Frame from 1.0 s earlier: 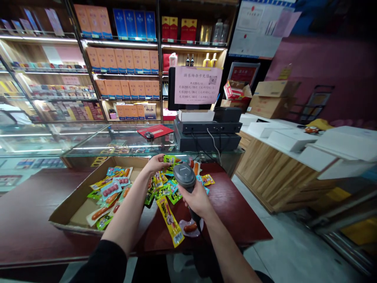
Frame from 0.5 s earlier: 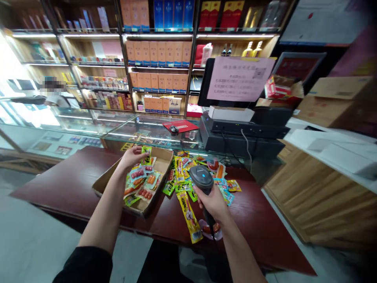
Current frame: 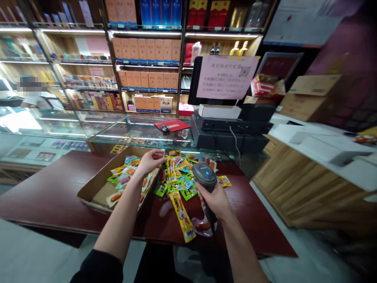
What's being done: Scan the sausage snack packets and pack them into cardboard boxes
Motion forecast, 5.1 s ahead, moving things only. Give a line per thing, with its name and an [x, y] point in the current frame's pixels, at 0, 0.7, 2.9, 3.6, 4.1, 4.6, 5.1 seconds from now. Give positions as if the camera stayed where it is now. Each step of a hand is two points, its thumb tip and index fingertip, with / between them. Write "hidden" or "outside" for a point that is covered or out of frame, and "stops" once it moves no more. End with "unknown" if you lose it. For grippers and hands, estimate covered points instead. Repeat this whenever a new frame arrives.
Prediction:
gray handheld barcode scanner: [204, 175] [257, 194] [189, 177] [249, 189] [250, 193] [241, 191] [217, 183]
blue mini-sausage packet: hidden [208, 163] [140, 178] stops
green packet with short orange sausage: hidden hidden hidden hidden [198, 187] [190, 171] [185, 174]
left hand: [169, 159]/[165, 154] [210, 181]/[212, 174] [136, 159]/[132, 155] [209, 177]/[210, 174] [203, 192]/[206, 187] [197, 177]/[195, 172] [189, 168]/[190, 171]
right hand: [194, 184]/[200, 188] [244, 198]/[248, 204] [181, 187]/[187, 187] [236, 195]/[241, 202] [240, 199]/[244, 207] [229, 197]/[233, 203] [209, 191]/[212, 191]

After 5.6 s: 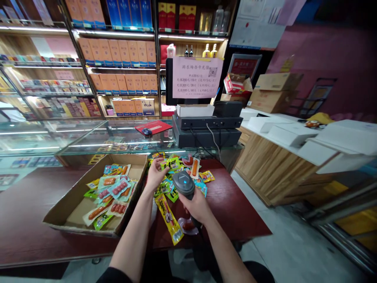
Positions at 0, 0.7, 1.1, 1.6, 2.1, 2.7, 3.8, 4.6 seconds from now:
gray handheld barcode scanner: [184, 184] [183, 184] [171, 180] [182, 179] [227, 181] [214, 177] [173, 167] [154, 176]
green packet with short orange sausage: [171, 164] [172, 163] [118, 166] [86, 205] stops
blue mini-sausage packet: hidden [198, 188] [198, 188] [198, 188] [200, 189] [193, 184] [164, 159] [122, 191]
left hand: [170, 167]/[165, 158] [168, 165]/[164, 159] [112, 166]/[105, 164] [132, 165]/[126, 163] [194, 184]/[195, 180] [187, 185]/[189, 184] [161, 165]/[156, 165] [106, 169]/[101, 170]
right hand: [178, 194]/[180, 191] [177, 194]/[179, 190] [163, 190]/[168, 192] [173, 189]/[179, 193] [216, 188]/[222, 194] [205, 185]/[210, 192] [165, 177]/[171, 178] [146, 188]/[152, 186]

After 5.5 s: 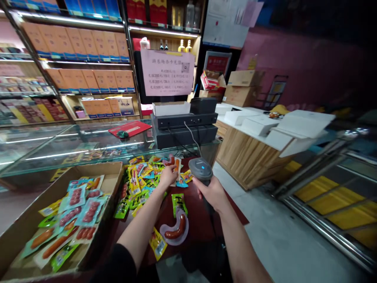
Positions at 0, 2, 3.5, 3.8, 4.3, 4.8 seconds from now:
gray handheld barcode scanner: [200, 169] [152, 180] [208, 174] [210, 177] [176, 179] [136, 187]
long yellow-backed sausage packet: [177, 167] [134, 180] [62, 225] stops
small yellow snack packet: hidden hidden hidden hidden [143, 174] [119, 176]
left hand: [177, 172]/[177, 167] [130, 189]/[133, 181] [173, 180]/[173, 175] [171, 181]/[171, 178] [152, 176]/[150, 173] [128, 180]/[124, 177]
right hand: [191, 178]/[196, 182] [141, 194]/[150, 195] [197, 183]/[202, 188] [201, 185]/[204, 188] [167, 191]/[174, 193] [129, 204]/[132, 194]

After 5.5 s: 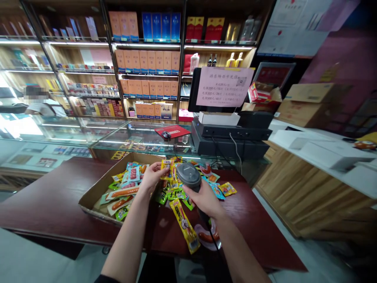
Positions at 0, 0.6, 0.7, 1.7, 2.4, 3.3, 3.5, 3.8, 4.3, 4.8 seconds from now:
gray handheld barcode scanner: [188, 176] [203, 150] [205, 147] [189, 179] hidden [197, 156] [197, 156] [197, 155] [197, 157] [206, 154]
small yellow snack packet: [168, 169] [121, 183] [121, 183] [121, 183] [121, 183] [121, 183] [121, 183] [121, 183] [121, 183] hidden
long yellow sausage packet: hidden hidden hidden hidden hidden [180, 159] [181, 160] [181, 159] [168, 161] [120, 175]
left hand: [170, 168]/[166, 166] [182, 183]/[183, 182] [182, 187]/[183, 187] [173, 177]/[176, 178] [172, 180]/[172, 177] [183, 166]/[180, 161] [183, 166]/[180, 162] [183, 166]/[180, 162] [173, 162]/[168, 160] [145, 152]/[149, 156]
right hand: [182, 186]/[183, 182] [196, 162]/[202, 166] [199, 159]/[204, 164] [181, 187]/[184, 190] unknown

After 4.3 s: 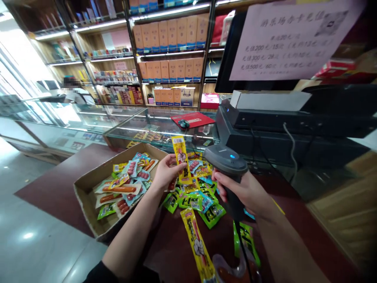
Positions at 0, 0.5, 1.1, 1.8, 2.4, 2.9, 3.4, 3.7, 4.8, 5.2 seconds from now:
gray handheld barcode scanner: [226, 161] [247, 161] [237, 162] [226, 166] [227, 166] [233, 167] [240, 169] [240, 167] [233, 165] [226, 166]
long yellow sausage packet: [181, 158] [123, 170] stops
small blue snack packet: hidden hidden [197, 166] [197, 159] [199, 160] [179, 154] [139, 162] stops
small yellow snack packet: hidden hidden hidden hidden hidden hidden hidden hidden [198, 168] [196, 155]
left hand: [188, 163]/[181, 158] [151, 146]/[157, 151] [200, 172]/[198, 169] [203, 161]/[197, 159] [204, 162]/[199, 160] [186, 157]/[180, 154] [144, 158]/[141, 151] [187, 169]/[190, 164] [199, 171]/[200, 167] [197, 155]/[190, 155]
right hand: [212, 173]/[214, 180] [232, 179]/[232, 180] [226, 176]/[229, 175] [217, 178]/[225, 182] [217, 179]/[224, 181] unknown

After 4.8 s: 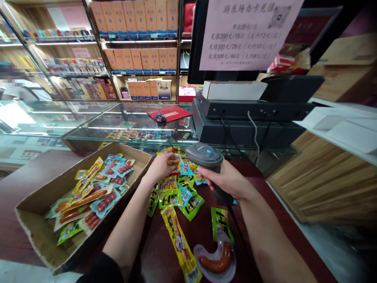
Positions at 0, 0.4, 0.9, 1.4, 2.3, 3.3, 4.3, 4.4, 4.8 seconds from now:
small yellow snack packet: [174, 163] [171, 151] [171, 152] [170, 151] [77, 183] hidden hidden hidden hidden
small blue snack packet: [186, 168] [186, 168] [186, 168] [186, 168] [186, 168] [184, 167] [172, 154] stops
left hand: [176, 166]/[177, 162] [171, 150]/[165, 150] [171, 151]/[167, 150] [171, 151]/[165, 151] [129, 161]/[123, 158] [188, 169]/[179, 167] [174, 155]/[168, 151] [173, 154]/[167, 151] [171, 155]/[167, 151]

